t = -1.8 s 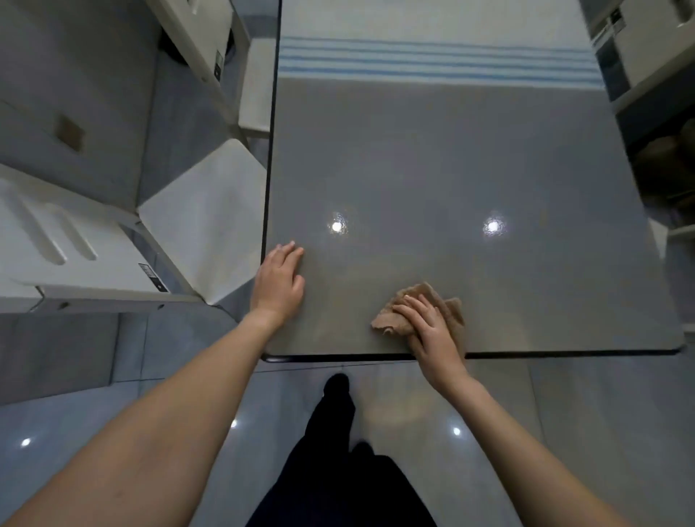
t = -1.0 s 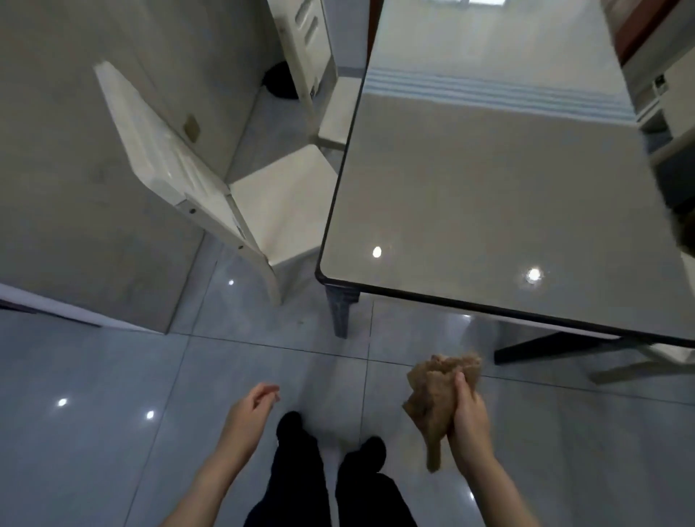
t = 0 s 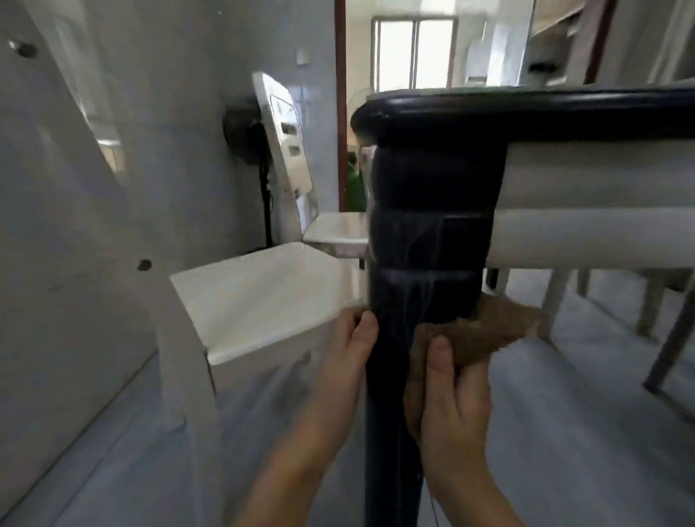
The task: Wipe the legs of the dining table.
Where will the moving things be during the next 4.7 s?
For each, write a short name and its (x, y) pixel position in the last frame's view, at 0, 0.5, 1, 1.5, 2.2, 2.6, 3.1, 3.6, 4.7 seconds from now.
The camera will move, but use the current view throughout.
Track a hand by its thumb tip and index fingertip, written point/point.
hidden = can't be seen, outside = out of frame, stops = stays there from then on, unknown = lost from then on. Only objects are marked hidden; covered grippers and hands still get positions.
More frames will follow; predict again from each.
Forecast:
brown cleaning cloth: (469, 339) (588, 335) (493, 239) (459, 251) (480, 301) (450, 195) (408, 228) (418, 269) (406, 417)
left hand: (374, 313)/(385, 316) (380, 307)/(391, 319) (384, 313)/(377, 330) (376, 309)/(377, 324) (379, 319)/(386, 309) (371, 326)/(385, 310) (373, 334)/(382, 318) (376, 330)/(380, 316) (368, 327)/(389, 336)
right hand: (440, 356)/(430, 346) (536, 318)/(589, 288) (493, 266)/(502, 209) (462, 251)/(459, 206) (485, 296)/(475, 266) (431, 211)/(463, 217) (386, 245)/(421, 246) (390, 273)/(426, 269) (399, 395)/(385, 401)

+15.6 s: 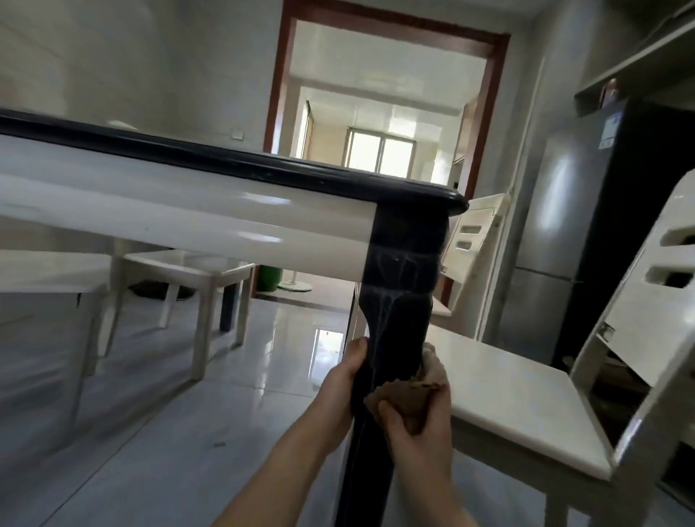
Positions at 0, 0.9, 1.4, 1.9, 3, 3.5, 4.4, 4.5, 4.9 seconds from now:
brown cleaning cloth: (404, 398) (431, 308) (441, 306) (442, 228) (438, 244) (399, 286) (385, 266) (413, 258) (397, 456)
left hand: (367, 339)/(396, 349) (369, 339)/(398, 346) (371, 338)/(400, 351) (372, 334)/(404, 345) (383, 341)/(388, 354) (374, 334)/(378, 344) (367, 344)/(386, 343) stops
right hand: (372, 401)/(421, 345) (418, 295)/(422, 292) (424, 284)/(426, 291) (409, 219)/(448, 220) (406, 245)/(440, 228) (366, 318)/(378, 282) (380, 290)/(375, 258) (398, 282)/(410, 252) (381, 439)/(397, 410)

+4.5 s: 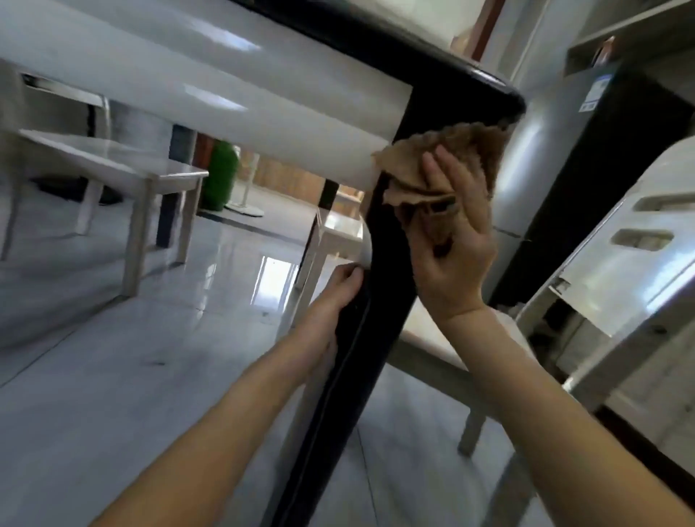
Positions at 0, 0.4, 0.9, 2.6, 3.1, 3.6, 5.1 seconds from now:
brown cleaning cloth: (440, 174) (379, 390) (369, 390) hidden hidden (366, 408) (318, 489)
left hand: (362, 272)/(378, 277) (364, 271)/(383, 275) (359, 274)/(377, 277) (347, 288)/(359, 275) unknown
right hand: (415, 201)/(437, 165) (367, 374)/(379, 344) (332, 385)/(379, 343) unknown

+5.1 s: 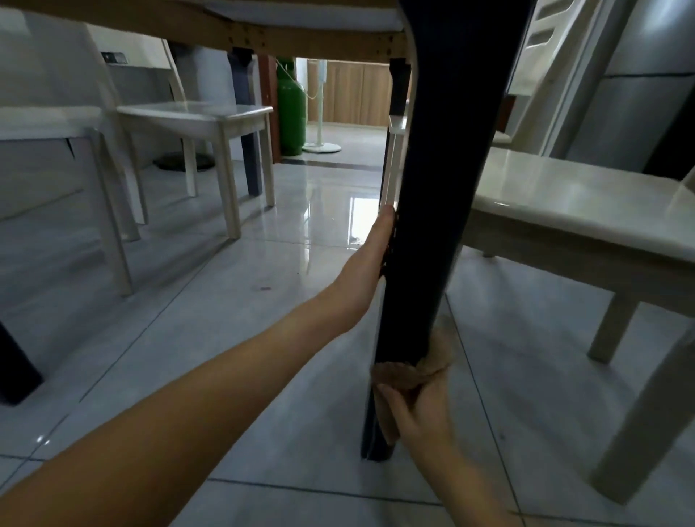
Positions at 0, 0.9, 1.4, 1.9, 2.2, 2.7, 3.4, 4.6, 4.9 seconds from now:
brown cleaning cloth: (408, 376) (385, 438) (387, 444) (394, 408) (385, 438) (385, 424) (389, 447) (387, 437) (390, 448)
left hand: (391, 201)/(424, 207) (389, 220)/(424, 212) (417, 240)/(417, 230) (422, 243)/(418, 232) (424, 243)/(416, 230) (425, 242)/(411, 229) (427, 243)/(418, 225) (427, 245)/(410, 227) (423, 247)/(410, 230)
right hand: (380, 382)/(417, 340) (364, 443)/(392, 404) (360, 447)/(398, 398) (364, 410)/(405, 363) (364, 448)/(389, 409) (350, 425)/(406, 377) (372, 463)/(396, 405) (362, 435)/(397, 395) (375, 437)/(396, 404)

